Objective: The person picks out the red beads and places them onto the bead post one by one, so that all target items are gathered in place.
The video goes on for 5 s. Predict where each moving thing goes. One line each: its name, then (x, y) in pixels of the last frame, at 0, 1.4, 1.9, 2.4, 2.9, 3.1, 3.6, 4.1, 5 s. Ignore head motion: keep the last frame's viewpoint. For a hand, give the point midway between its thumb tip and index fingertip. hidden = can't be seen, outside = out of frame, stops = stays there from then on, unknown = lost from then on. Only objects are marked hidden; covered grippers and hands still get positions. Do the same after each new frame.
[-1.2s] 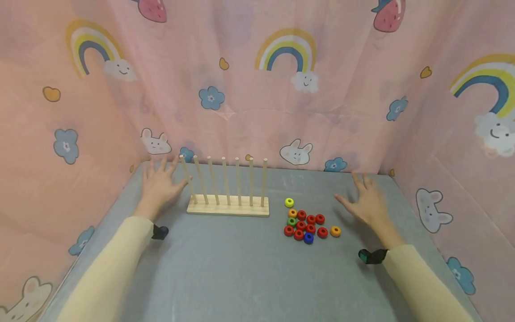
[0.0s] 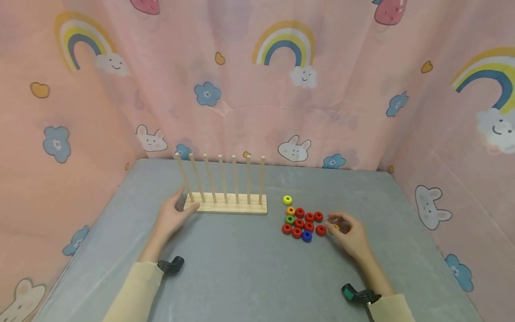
red wooden bead: (321, 231) (321, 231) (320, 230) (322, 227) (320, 219) (319, 214) (308, 206) (300, 200) (285, 186)
right hand: (332, 219) (325, 230) (326, 229) (327, 226) (325, 219) (322, 215) (312, 207) (304, 200) (290, 187)

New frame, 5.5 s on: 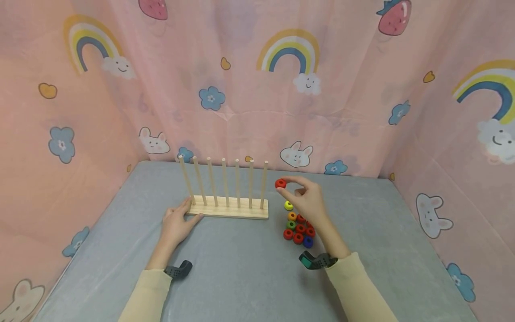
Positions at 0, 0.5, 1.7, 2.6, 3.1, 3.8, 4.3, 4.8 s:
red wooden bead: (281, 183) (276, 175) (269, 159) (266, 163) (266, 164) (266, 164) (262, 207) (262, 207)
right hand: (286, 184) (281, 174) (273, 160) (272, 164) stops

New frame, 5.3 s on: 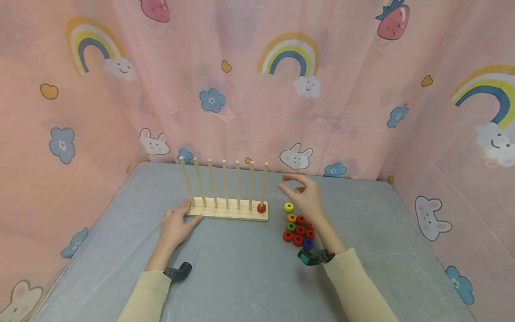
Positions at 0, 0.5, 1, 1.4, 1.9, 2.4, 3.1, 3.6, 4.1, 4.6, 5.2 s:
red wooden bead: hidden (319, 225) (319, 225) (319, 225) (320, 224) (320, 224) (322, 223) (322, 223) (322, 223) (322, 218) (320, 200)
right hand: (287, 180) (312, 196) (328, 215) (329, 222) (326, 224) (327, 225) (328, 223) (328, 223) (327, 222) (328, 218) (325, 200)

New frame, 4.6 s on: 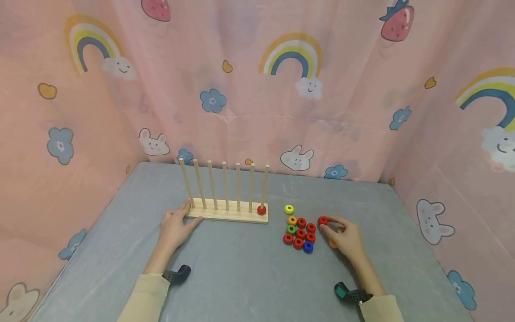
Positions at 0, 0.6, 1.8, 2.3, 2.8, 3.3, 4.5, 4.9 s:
red wooden bead: (323, 221) (320, 203) (302, 194) (292, 192) (280, 188) (275, 183) (271, 163) (268, 163)
right hand: (328, 220) (326, 203) (309, 195) (298, 191) (287, 188) (281, 183) (277, 163) (275, 164)

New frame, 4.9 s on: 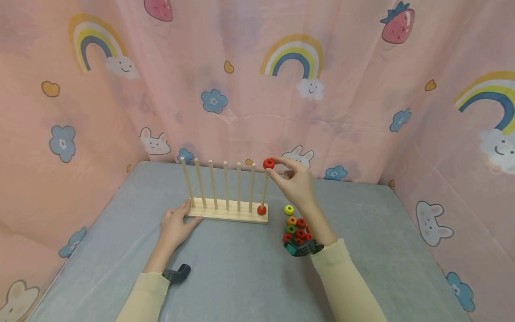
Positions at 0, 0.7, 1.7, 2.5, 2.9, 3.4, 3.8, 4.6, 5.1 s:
red wooden bead: (269, 164) (268, 166) (268, 167) (268, 169) (268, 168) (262, 207) stops
right hand: (275, 164) (274, 167) (274, 168) (274, 169) (274, 168) (274, 168) (275, 172) (307, 196) (329, 211)

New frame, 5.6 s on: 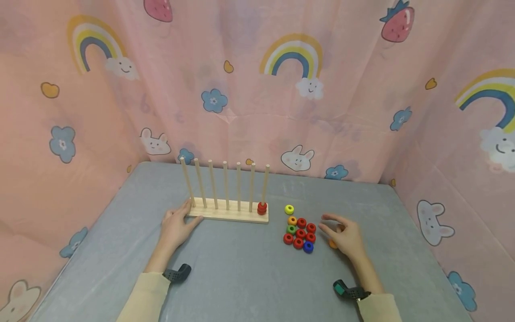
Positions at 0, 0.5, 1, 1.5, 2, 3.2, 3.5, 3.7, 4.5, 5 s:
red wooden bead: (311, 228) (311, 228) (311, 228) (313, 227) (315, 225) (314, 215) (311, 208) (310, 203) (308, 197) (306, 194)
right hand: (327, 220) (323, 224) (319, 228) (319, 226) (321, 224) (319, 216) (316, 208) (316, 203) (315, 198) (312, 194)

